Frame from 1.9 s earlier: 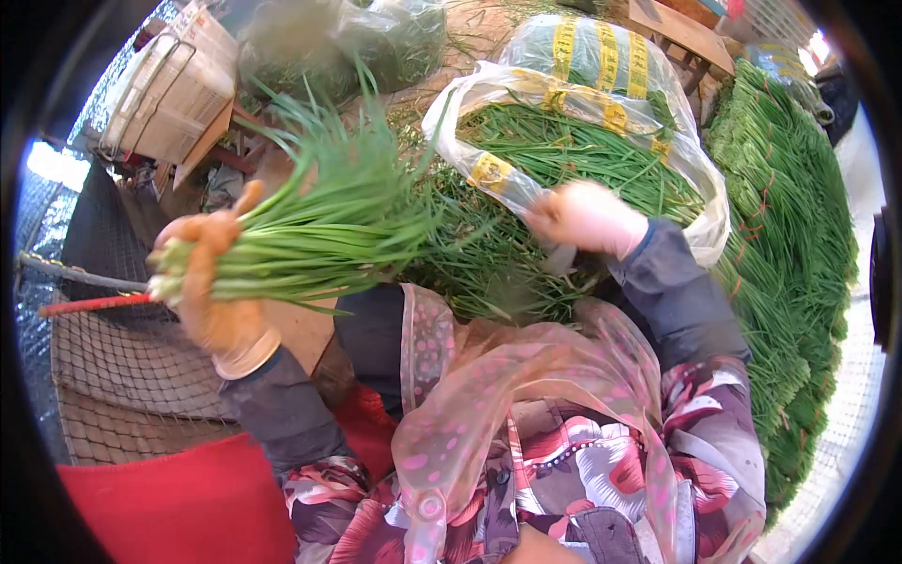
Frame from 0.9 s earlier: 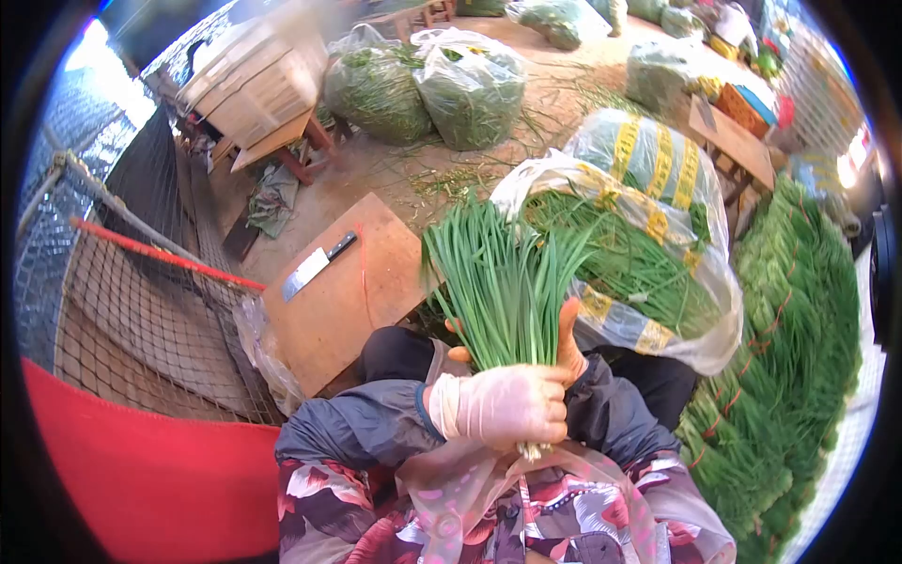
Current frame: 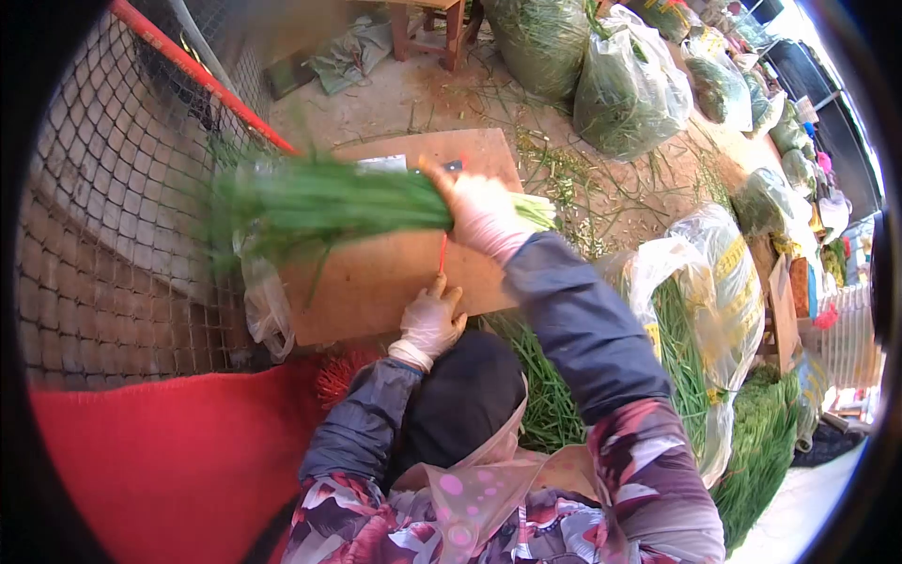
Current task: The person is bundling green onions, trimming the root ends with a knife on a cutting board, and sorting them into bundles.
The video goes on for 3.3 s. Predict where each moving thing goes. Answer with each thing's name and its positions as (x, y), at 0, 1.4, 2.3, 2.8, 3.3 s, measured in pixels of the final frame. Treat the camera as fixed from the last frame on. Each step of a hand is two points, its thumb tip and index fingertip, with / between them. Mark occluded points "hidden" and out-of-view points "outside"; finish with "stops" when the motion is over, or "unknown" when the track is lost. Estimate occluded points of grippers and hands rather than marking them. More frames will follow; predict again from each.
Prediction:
bunch of cleaned green onions: (374, 200) (389, 225) stops
large bunch of green onions: hidden hidden (703, 332) (717, 352) (724, 351)
left hand: (462, 318)/(461, 294) (421, 347)/(419, 348) (660, 359)/(660, 342) (729, 345)/(725, 317) (722, 352)/(718, 326)
right hand: (455, 237)/(432, 176) (678, 376)/(704, 341) (709, 372)/(717, 348) (700, 403)/(732, 365) (749, 353)/(742, 304)

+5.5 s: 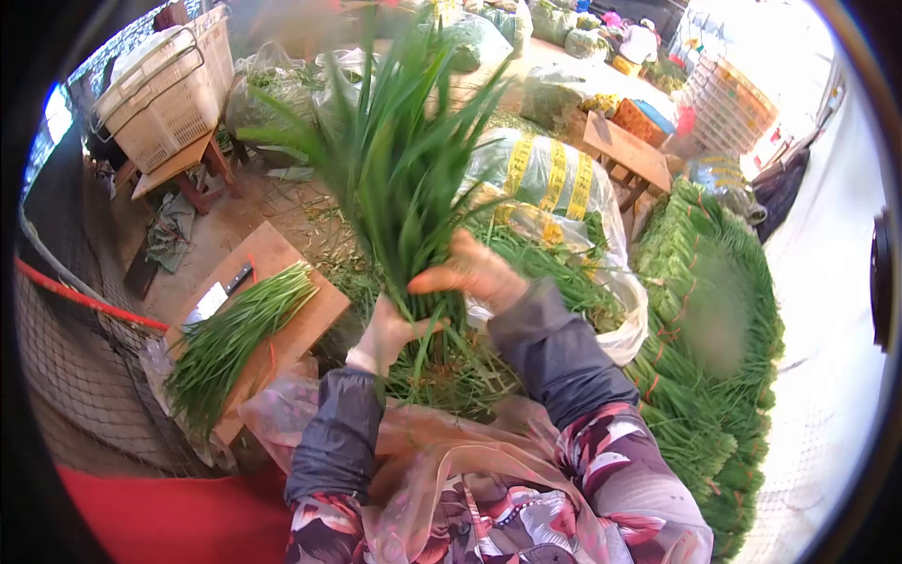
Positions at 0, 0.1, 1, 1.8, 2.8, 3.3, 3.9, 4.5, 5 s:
large bunch of green onions: (402, 183) (372, 235) (398, 394) (384, 347) (323, 392) (336, 380) (347, 406) (342, 430) (338, 450)
left hand: (435, 327)/(427, 285) (411, 338)/(409, 315) (420, 378)/(449, 384) (405, 462)/(360, 410) (317, 492)/(301, 460) (309, 460)/(292, 435) (303, 483)/(290, 448) (299, 485)/(296, 452) (296, 472)/(298, 447)
right hand: (406, 302)/(397, 238) (396, 341)/(384, 283) (416, 425)/(391, 405) (398, 362)/(374, 357) (486, 198)/(466, 209) (359, 369)/(355, 356) (434, 305)/(429, 308) (399, 349)/(399, 339) (390, 412)/(383, 401)

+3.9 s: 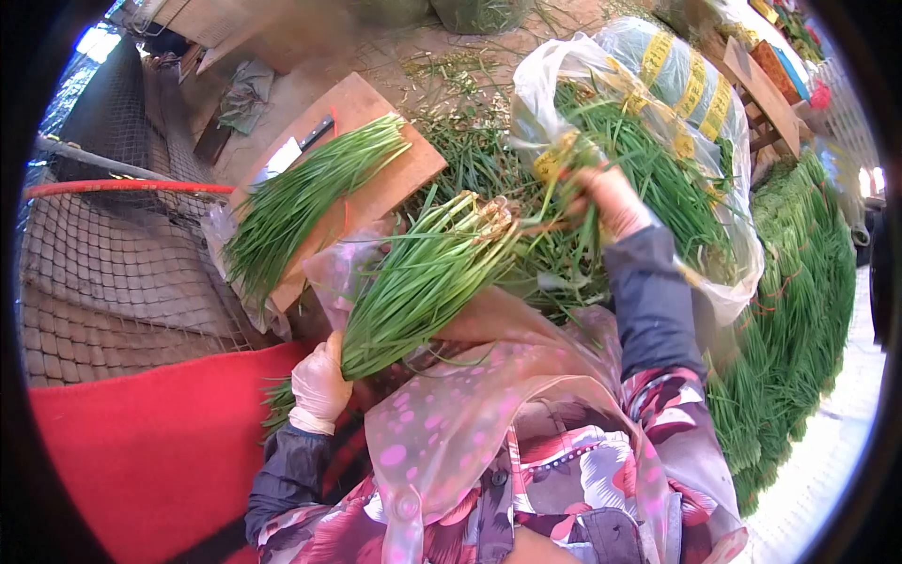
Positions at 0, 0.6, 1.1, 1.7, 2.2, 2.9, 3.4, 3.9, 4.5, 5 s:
large bunch of green onions: (416, 289) (403, 319) (394, 343) (410, 339) (419, 339) (426, 334) (423, 340) (427, 320) (407, 284) (414, 297)
left hand: (345, 372)/(338, 332) (340, 375)/(344, 338) (338, 363)/(347, 334) (334, 360)/(346, 330) (340, 368)/(350, 336) (344, 363)/(356, 337) (345, 365)/(359, 338) (368, 379)/(351, 344) (370, 395)/(368, 346) (386, 393)/(381, 345)
right hand: (550, 192)/(541, 194) (491, 233)/(492, 220) (465, 307)/(459, 292) (488, 272)/(480, 256) (514, 267)/(530, 271) (495, 240)/(496, 239) (497, 256)/(482, 251) (615, 151)/(615, 155) (545, 195)/(543, 189) (477, 222)/(470, 208)

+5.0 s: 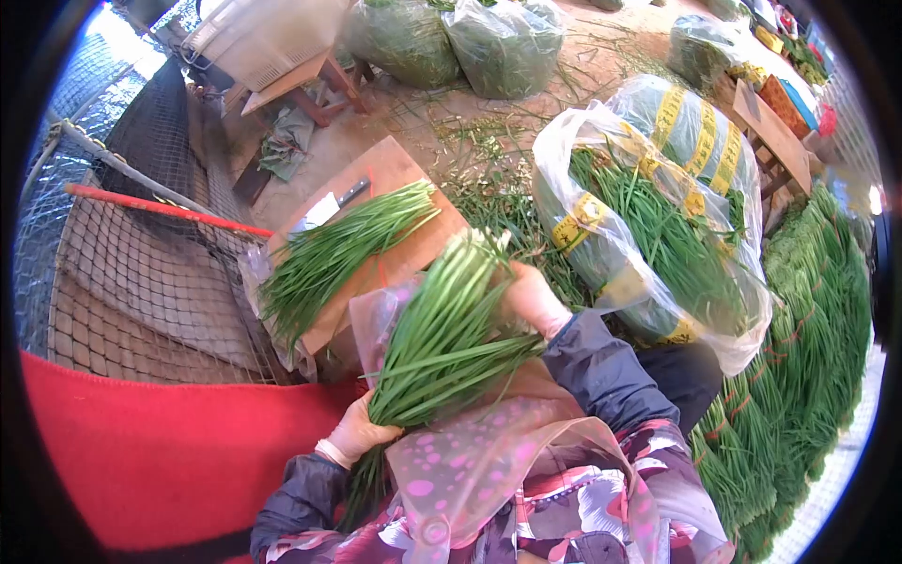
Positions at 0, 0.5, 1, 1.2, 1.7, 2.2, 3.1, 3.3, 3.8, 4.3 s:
large bunch of green onions: (437, 345) (420, 341) (411, 302) (426, 299) (418, 293) (410, 313) (431, 338) (431, 333) (428, 340) (434, 366)
left hand: (405, 429)/(404, 386) (391, 434)/(400, 397) (401, 423)/(416, 395) (425, 416)/(435, 393) (419, 414)/(426, 389) (396, 429)/(396, 396) (394, 429)/(392, 393) (383, 415)/(379, 383) (365, 402)/(361, 365) (398, 418)/(375, 373)
right hand: (496, 281)/(490, 268) (623, 170)/(619, 174) (563, 244)/(545, 218) (499, 281)/(477, 248) (603, 223)/(591, 228) (572, 285)/(575, 263) (614, 196)/(600, 175) (540, 267)/(544, 201) (559, 239)/(554, 239) (501, 356)/(495, 344)

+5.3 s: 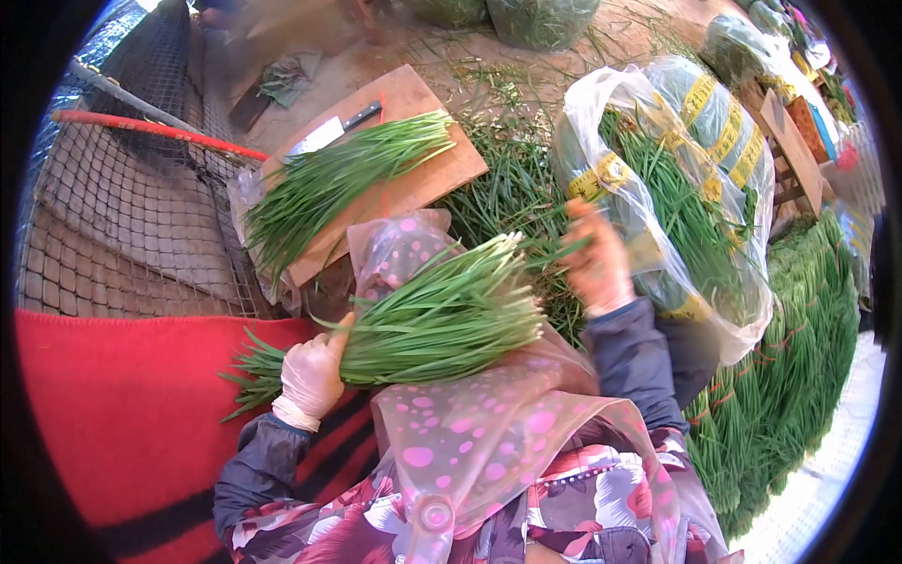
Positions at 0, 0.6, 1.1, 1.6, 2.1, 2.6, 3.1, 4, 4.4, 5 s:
large bunch of green onions: (420, 324) (413, 330) (423, 328) (421, 328) (426, 328) (433, 323) (431, 304) (388, 293) (371, 324) (384, 299)
single green onion stalk: hidden hidden hidden hidden hidden hidden hidden (597, 224) (183, 269) (302, 243)
left hand: (338, 361)/(348, 316) (346, 367)/(352, 324) (350, 365)/(349, 323) (348, 368)/(350, 327) (367, 368)/(351, 321) (368, 362)/(359, 319) (380, 410)/(391, 371) (364, 384)/(374, 377) (365, 374)/(371, 370) (345, 375)/(366, 363)
right hand: (609, 202)/(595, 201) (458, 300)/(466, 283) (605, 251)/(606, 243) (526, 288)/(529, 274) (544, 252)/(545, 227) (571, 193)/(559, 201) (553, 223)/(544, 229) (590, 106)/(560, 116) unknown

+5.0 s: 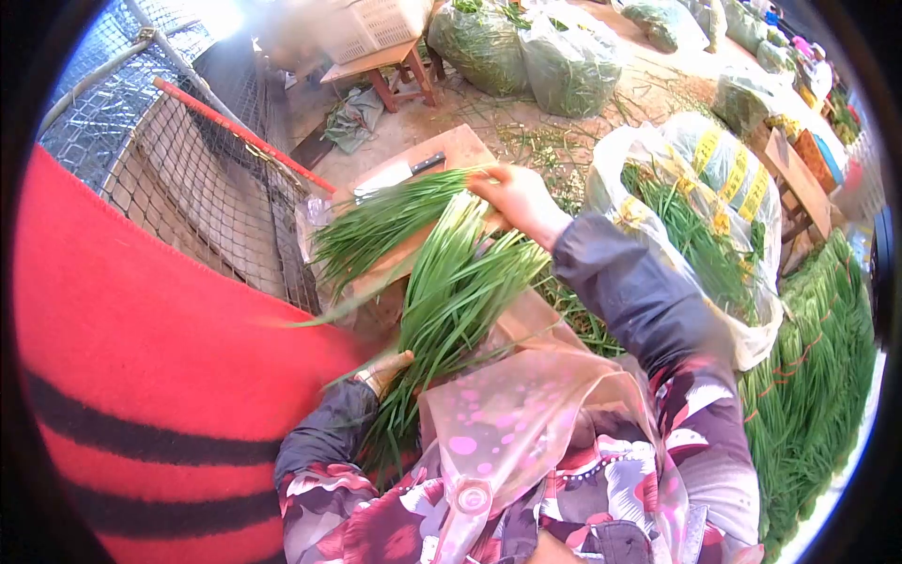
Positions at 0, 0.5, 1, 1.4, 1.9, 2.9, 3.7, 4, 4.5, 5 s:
large bunch of green onions: (451, 299) (473, 286) (543, 271) (573, 268) (592, 260) (520, 305) (498, 302) (500, 302) (487, 302) (506, 325)
left hand: (410, 357)/(425, 358) (452, 372)/(452, 348) (481, 359)/(488, 305) (493, 390)/(512, 329) (582, 358)/(589, 321) (506, 367)/(492, 339) (486, 375)/(478, 348) (488, 376)/(478, 346) (471, 389)/(470, 360) (470, 400)/(474, 368)
right hand: (488, 199)/(492, 192) (571, 267)/(563, 285) (592, 289)/(534, 277) (607, 284)/(547, 273) (626, 288)/(569, 266) (584, 274)/(582, 269) (563, 311)/(564, 303) (562, 305)/(564, 299) (620, 256)/(620, 254) (553, 285)/(548, 282)

